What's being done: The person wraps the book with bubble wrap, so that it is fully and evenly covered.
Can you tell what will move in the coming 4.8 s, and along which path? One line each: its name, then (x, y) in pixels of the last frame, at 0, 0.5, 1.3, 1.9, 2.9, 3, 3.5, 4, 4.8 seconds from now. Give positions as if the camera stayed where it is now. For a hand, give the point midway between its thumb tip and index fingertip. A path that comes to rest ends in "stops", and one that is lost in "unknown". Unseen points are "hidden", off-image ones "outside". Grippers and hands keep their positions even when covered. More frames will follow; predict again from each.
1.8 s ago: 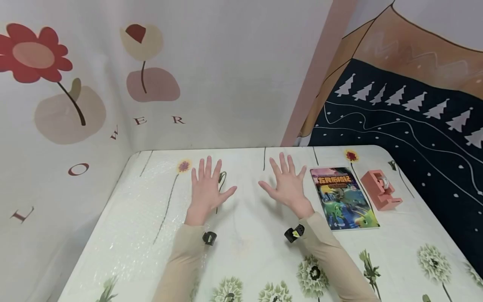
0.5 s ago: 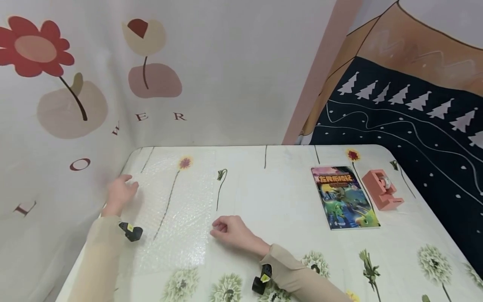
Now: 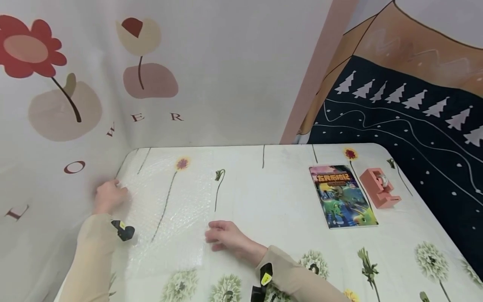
clear bubble wrap sheet: (162, 216) (170, 217) (211, 219) (242, 219) (257, 218) stops
left hand: (112, 186) (114, 183) (140, 190) (168, 196) (190, 200) (191, 201) (196, 203) (197, 199) (194, 196)
right hand: (200, 231) (210, 224) (264, 208) (298, 199) (314, 197) (313, 198) (313, 204) (312, 208) (316, 207)

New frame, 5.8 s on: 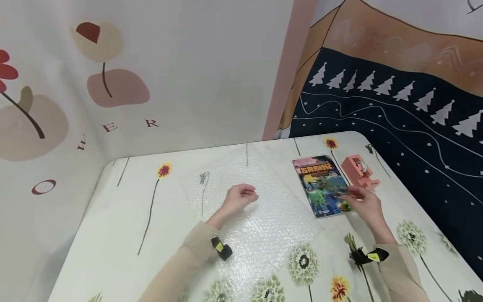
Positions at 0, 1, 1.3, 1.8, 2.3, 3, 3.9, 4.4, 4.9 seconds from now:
colorful paperback book: (325, 185) (324, 185) (325, 185) (330, 187) (333, 185) (324, 180) (281, 174) (259, 180) (247, 191)
left hand: (250, 194) (303, 194) (304, 194) (304, 195) (302, 193) (292, 185) (250, 182) (228, 189) (216, 202)
right hand: (339, 192) (350, 195) (350, 193) (351, 191) (355, 190) (345, 193) (300, 187) (278, 192) (264, 205)

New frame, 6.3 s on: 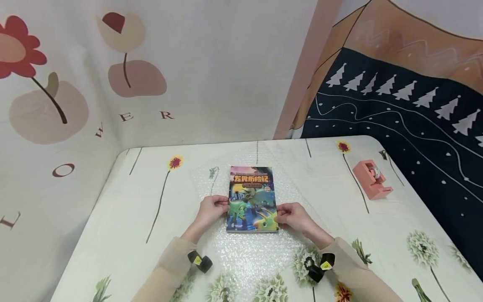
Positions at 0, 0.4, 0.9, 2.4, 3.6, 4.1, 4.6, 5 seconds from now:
clear bubble wrap sheet: (253, 213) (253, 213) (253, 213) (254, 200) (253, 197) stops
left hand: (221, 206) (221, 198) (230, 192) (229, 191) (230, 194) (234, 200) unknown
right hand: (268, 214) (270, 219) (245, 264) (246, 216) (248, 197) (248, 196) (260, 177) (262, 154)

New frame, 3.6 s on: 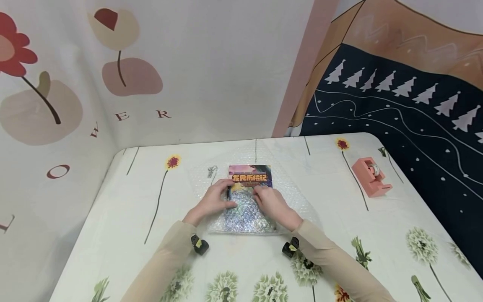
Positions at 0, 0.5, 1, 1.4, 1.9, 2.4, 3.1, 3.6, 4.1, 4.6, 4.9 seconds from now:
right hand: (246, 196) (246, 195) (258, 176) (261, 153) (258, 146) (259, 146) (252, 150) (249, 165) (248, 181) (249, 190) (249, 196)

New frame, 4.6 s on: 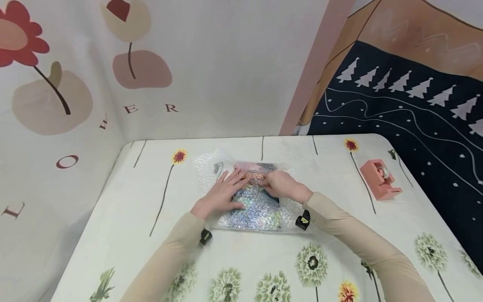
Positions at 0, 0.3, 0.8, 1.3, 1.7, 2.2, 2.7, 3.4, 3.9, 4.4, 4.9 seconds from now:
right hand: (254, 187) (254, 194) (256, 196) (254, 193) (268, 191) (317, 213) (312, 211) (255, 201) (249, 205) (246, 214) (253, 204)

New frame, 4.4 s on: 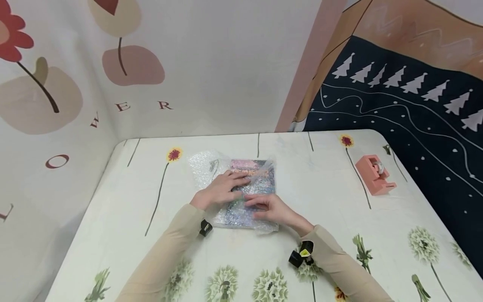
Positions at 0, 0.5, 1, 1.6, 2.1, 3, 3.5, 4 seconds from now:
left hand: (239, 187) (241, 195) (241, 195) (206, 175) (188, 173) (238, 181) (241, 177) (248, 180)
right hand: (242, 212) (249, 202) (248, 187) (248, 188) unknown

